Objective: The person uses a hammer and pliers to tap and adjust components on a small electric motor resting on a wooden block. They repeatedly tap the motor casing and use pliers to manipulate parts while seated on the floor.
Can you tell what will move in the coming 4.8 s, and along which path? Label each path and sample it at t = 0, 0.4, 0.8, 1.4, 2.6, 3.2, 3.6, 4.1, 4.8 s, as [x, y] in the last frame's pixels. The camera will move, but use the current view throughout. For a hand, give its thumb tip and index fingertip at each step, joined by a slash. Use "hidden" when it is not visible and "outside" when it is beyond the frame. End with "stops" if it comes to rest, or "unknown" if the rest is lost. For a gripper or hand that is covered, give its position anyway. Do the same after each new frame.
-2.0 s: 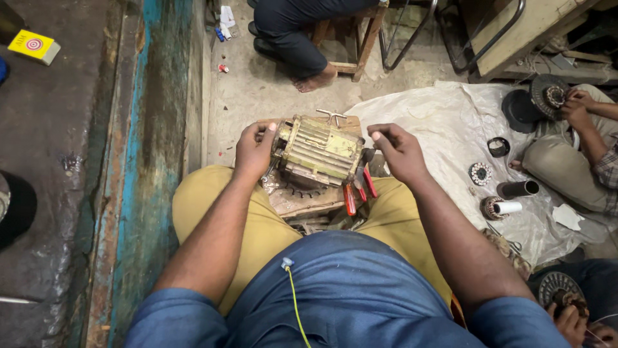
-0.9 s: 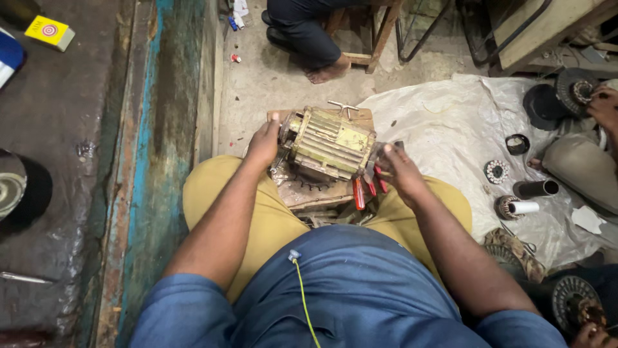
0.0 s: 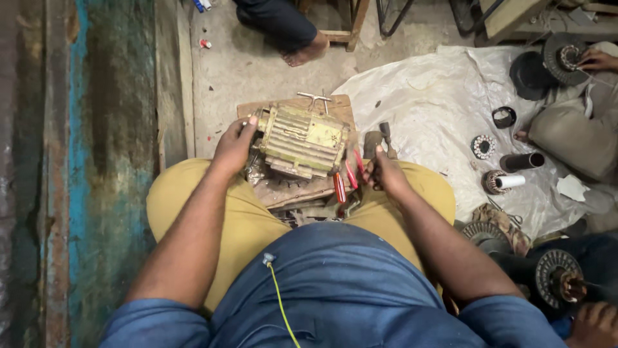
small pale green ribbed electric motor: [303, 141] [303, 141] [302, 142] [302, 141] [310, 142] [308, 144] [307, 144] [292, 146] [286, 141]
left hand: [257, 112]/[259, 114] [257, 113]/[257, 115] [256, 115]/[257, 115] [257, 114]/[255, 115] [274, 107]/[268, 112] [273, 108]/[268, 111] [274, 109]/[262, 109] [260, 112]/[260, 115] [251, 107]/[255, 111]
right hand: [376, 138]/[364, 164] [358, 146]/[349, 139] [352, 146]/[345, 138] [345, 153]/[351, 137] [288, 98]/[299, 95] [296, 95]/[304, 96] [294, 93]/[301, 92] [288, 95]/[297, 97] [438, 157]/[435, 152]

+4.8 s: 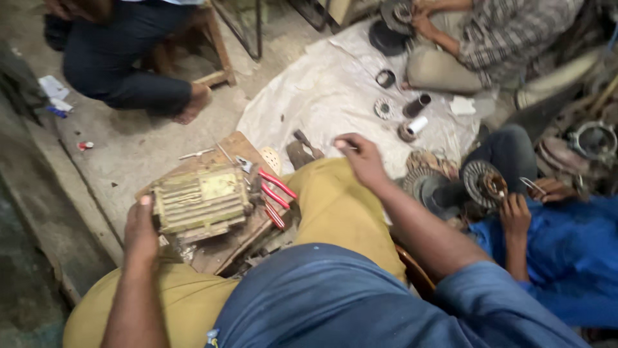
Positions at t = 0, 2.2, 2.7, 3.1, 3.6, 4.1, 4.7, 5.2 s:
small pale green ribbed electric motor: [201, 202] hidden hidden hidden [174, 196] [190, 194] [206, 198] [210, 199]
right hand: [338, 145]/[335, 142] [358, 242]/[354, 233] [362, 239]/[361, 230] [362, 236]/[360, 228] [365, 224]/[362, 218] [355, 212]/[352, 208] [296, 185]/[293, 184] [279, 200]/[277, 198]

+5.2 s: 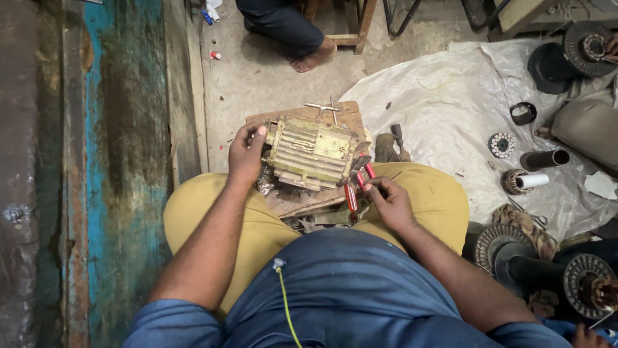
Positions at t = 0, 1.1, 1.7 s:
left hand: [267, 121]/[265, 116] [312, 148]/[314, 132] [306, 132]/[305, 127]

